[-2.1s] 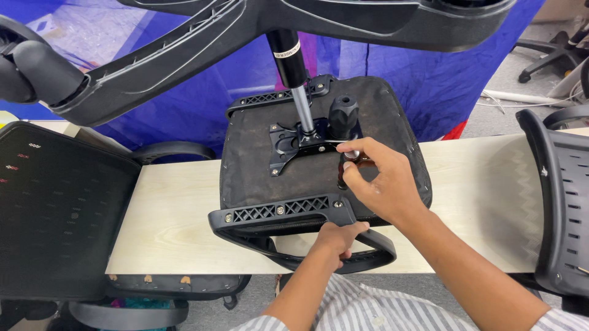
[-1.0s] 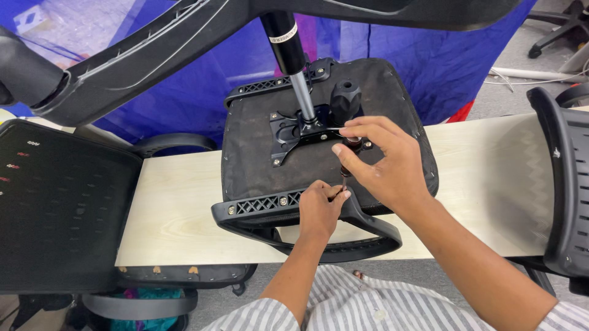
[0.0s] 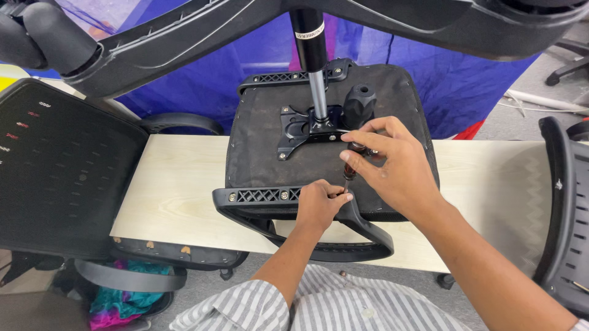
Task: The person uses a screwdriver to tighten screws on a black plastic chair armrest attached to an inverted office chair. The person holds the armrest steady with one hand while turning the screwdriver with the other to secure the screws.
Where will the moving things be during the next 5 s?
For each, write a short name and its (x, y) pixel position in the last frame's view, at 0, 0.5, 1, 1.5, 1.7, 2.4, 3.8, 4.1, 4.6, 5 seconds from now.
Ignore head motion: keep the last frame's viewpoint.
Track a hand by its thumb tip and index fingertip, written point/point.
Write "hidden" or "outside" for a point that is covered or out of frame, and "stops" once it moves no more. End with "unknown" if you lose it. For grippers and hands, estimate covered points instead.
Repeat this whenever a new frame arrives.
red-handled screwdriver: (352, 165) (347, 162) (340, 158) (330, 170) (336, 169) (336, 174) (340, 172) (337, 170) (339, 167) (346, 150)
left hand: (350, 198)/(343, 190) (348, 198)/(342, 189) (347, 198)/(341, 190) (347, 201)/(339, 195) (347, 201)/(341, 195) (344, 206)/(336, 191) (344, 206)/(337, 193) (343, 207)/(338, 195) (347, 200)/(344, 193) (348, 197)/(342, 190)
right hand: (345, 157)/(345, 134) (356, 152)/(344, 131) (342, 154)/(346, 130) (343, 170)/(321, 159) (345, 168)/(338, 151) (340, 173)/(355, 170) (343, 175)/(343, 159) (343, 183)/(333, 168) (335, 154)/(334, 152) (340, 145)/(345, 129)

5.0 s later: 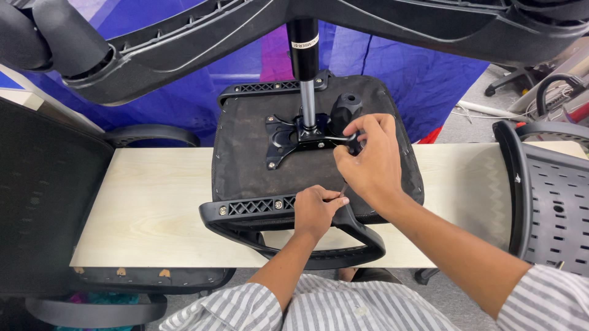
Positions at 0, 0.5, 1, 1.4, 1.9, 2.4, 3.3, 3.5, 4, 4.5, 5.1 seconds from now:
red-handled screwdriver: (352, 154) (351, 164) (350, 173) (353, 171) (353, 177) (350, 177) (345, 176) (344, 173) (347, 177) stops
right hand: (345, 150)/(351, 134) (350, 153)/(362, 128) (345, 161)/(353, 138) (364, 157)/(369, 130) (355, 165)/(372, 136) (354, 169)/(375, 128) (341, 165)/(349, 142) (346, 164)/(349, 139) (343, 167)/(355, 142) (349, 164)/(373, 128) (347, 165)/(352, 145)

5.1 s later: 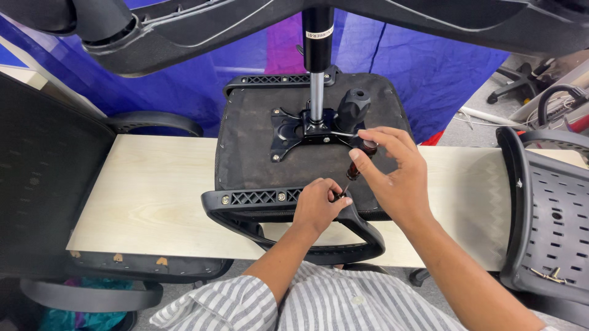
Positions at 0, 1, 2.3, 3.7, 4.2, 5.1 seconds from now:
red-handled screwdriver: (356, 168) (355, 162) (362, 161) (364, 156) (363, 164) (371, 156)
left hand: (349, 203)/(338, 196) (351, 201)/(339, 193) (349, 202)/(339, 193) (362, 194)/(346, 191) (358, 194)/(327, 184) (356, 198)/(332, 185)
right hand: (357, 156)/(364, 136) (353, 146)/(363, 130) (363, 152)/(366, 125) (367, 141)/(358, 119) (359, 155)/(350, 134) (367, 148)/(362, 129)

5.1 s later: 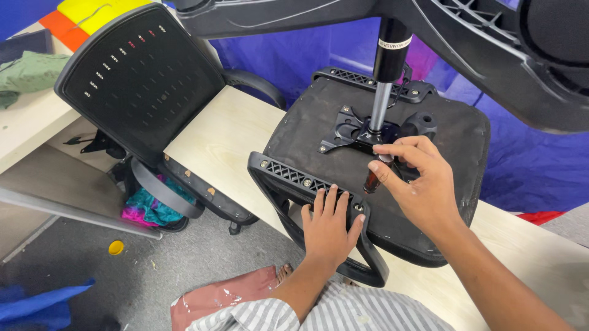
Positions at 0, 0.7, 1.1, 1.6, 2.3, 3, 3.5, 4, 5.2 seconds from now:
red-handled screwdriver: (374, 177) (370, 175) (360, 175) (360, 176) (363, 170) (365, 169) (365, 175) (365, 174) (377, 171)
left hand: (360, 218)/(344, 193) (359, 220)/(344, 191) (358, 221)/(342, 192) (356, 221)/(342, 191) (356, 220)/(342, 190) (356, 220)/(343, 190) (357, 221)/(343, 191) (357, 222)/(344, 192) (361, 210)/(355, 207)
right hand: (373, 168)/(377, 146) (371, 163)/(375, 146) (362, 169)/(368, 142) (362, 166)/(366, 148) (373, 160)/(365, 138) (375, 156)/(377, 130) (364, 165)/(372, 146) (371, 164)/(377, 137) (394, 161)/(395, 138)

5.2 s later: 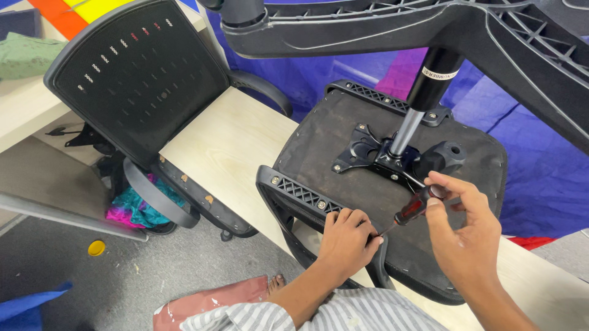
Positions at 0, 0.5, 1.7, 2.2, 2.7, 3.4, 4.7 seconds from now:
right hand: (431, 202)/(433, 178) (417, 200)/(428, 181) (426, 199)/(438, 176) (430, 204)/(436, 183) (428, 207)/(445, 183) (417, 206)/(432, 185) (421, 205)/(453, 179)

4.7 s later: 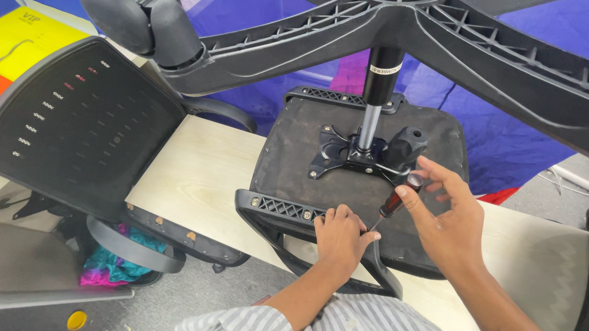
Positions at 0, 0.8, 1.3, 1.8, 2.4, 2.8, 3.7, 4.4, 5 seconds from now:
red-handled screwdriver: (392, 203) (391, 210) (385, 208) (384, 214) (389, 209) (392, 209) (393, 203) (402, 200) (397, 209)
right hand: (401, 192)/(422, 161) (400, 197)/(425, 175) (398, 200)/(401, 175) (384, 208)/(394, 185) (403, 207)/(407, 175) (378, 212)/(391, 186) (384, 200)/(392, 178) (409, 194)/(413, 167) (390, 215)/(403, 179)

